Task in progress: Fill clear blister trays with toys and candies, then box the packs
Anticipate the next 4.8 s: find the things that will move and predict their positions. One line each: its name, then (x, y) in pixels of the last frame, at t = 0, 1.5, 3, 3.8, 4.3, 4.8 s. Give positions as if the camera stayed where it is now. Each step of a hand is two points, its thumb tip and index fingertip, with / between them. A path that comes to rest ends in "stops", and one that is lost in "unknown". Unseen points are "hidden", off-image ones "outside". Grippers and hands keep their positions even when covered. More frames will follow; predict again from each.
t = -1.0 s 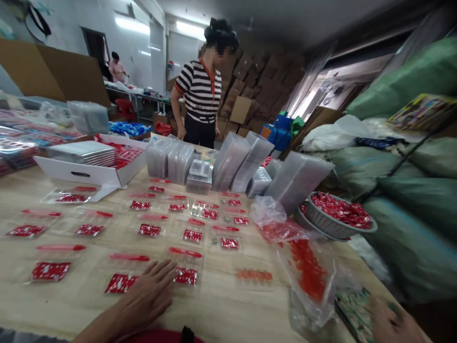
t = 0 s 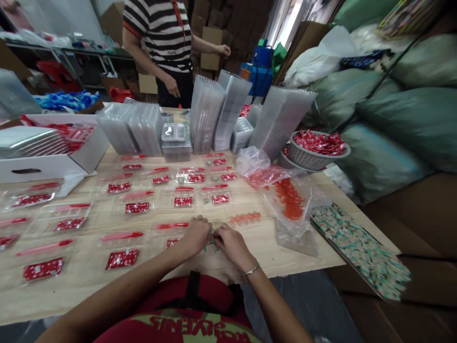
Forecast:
left hand: (209, 232)/(209, 236) (217, 236)/(222, 235) (218, 238)/(217, 238) (209, 234)/(212, 235) (219, 230)/(219, 231) (213, 231)/(217, 229)
right hand: (216, 237)/(214, 239) (234, 239)/(230, 237) (234, 241)/(232, 239) (228, 234)/(227, 234) (223, 232)/(222, 233) (227, 234)/(223, 233)

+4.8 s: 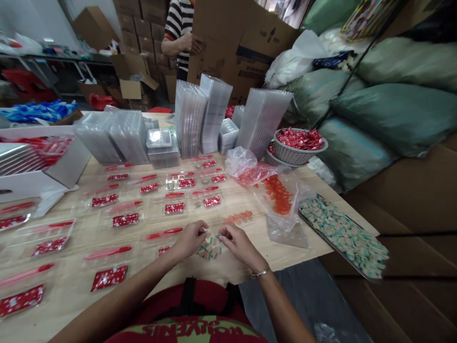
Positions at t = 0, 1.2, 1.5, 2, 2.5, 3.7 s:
left hand: (206, 236)/(210, 233) (183, 235)/(185, 222) (147, 227)/(152, 228) (149, 229)/(158, 218) (154, 232)/(160, 225) (88, 149)/(91, 155)
right hand: (220, 238)/(217, 237) (186, 238)/(180, 234) (156, 212)/(151, 213) (157, 212)/(151, 214) (155, 218)/(150, 222) (160, 177)/(158, 179)

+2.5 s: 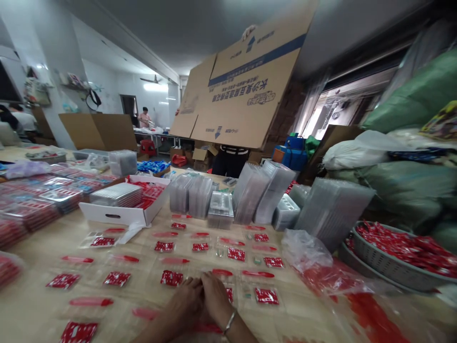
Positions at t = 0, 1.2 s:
left hand: (199, 305)/(205, 297) (176, 197)/(174, 201)
right hand: (204, 285)/(197, 287) (220, 239)/(217, 240)

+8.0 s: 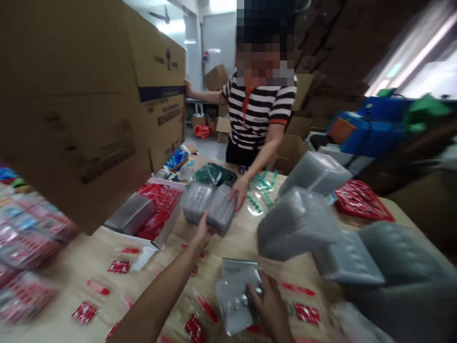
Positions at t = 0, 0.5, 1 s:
left hand: (208, 211)/(213, 214) (203, 280)/(202, 263) (159, 240)/(160, 232)
right hand: (254, 286)/(258, 274) (256, 298)/(261, 285) (255, 294)/(261, 280)

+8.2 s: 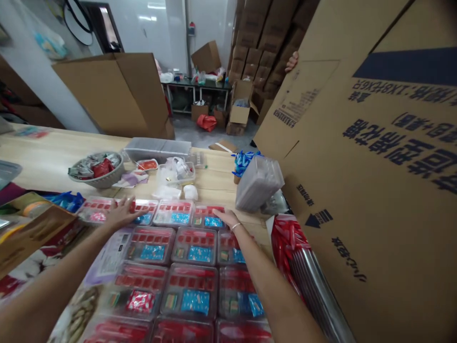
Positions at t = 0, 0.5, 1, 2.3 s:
white cardboard box of red items: (300, 262) (300, 262) (300, 262) outside
filled blister packs with blue candy: (158, 211) (141, 210) (141, 210) hidden
filled blister packs with blue candy: (232, 250) (246, 256) (268, 277) hidden
right hand: (213, 211)/(216, 214) (235, 234)/(245, 226) (244, 274)/(253, 256) outside

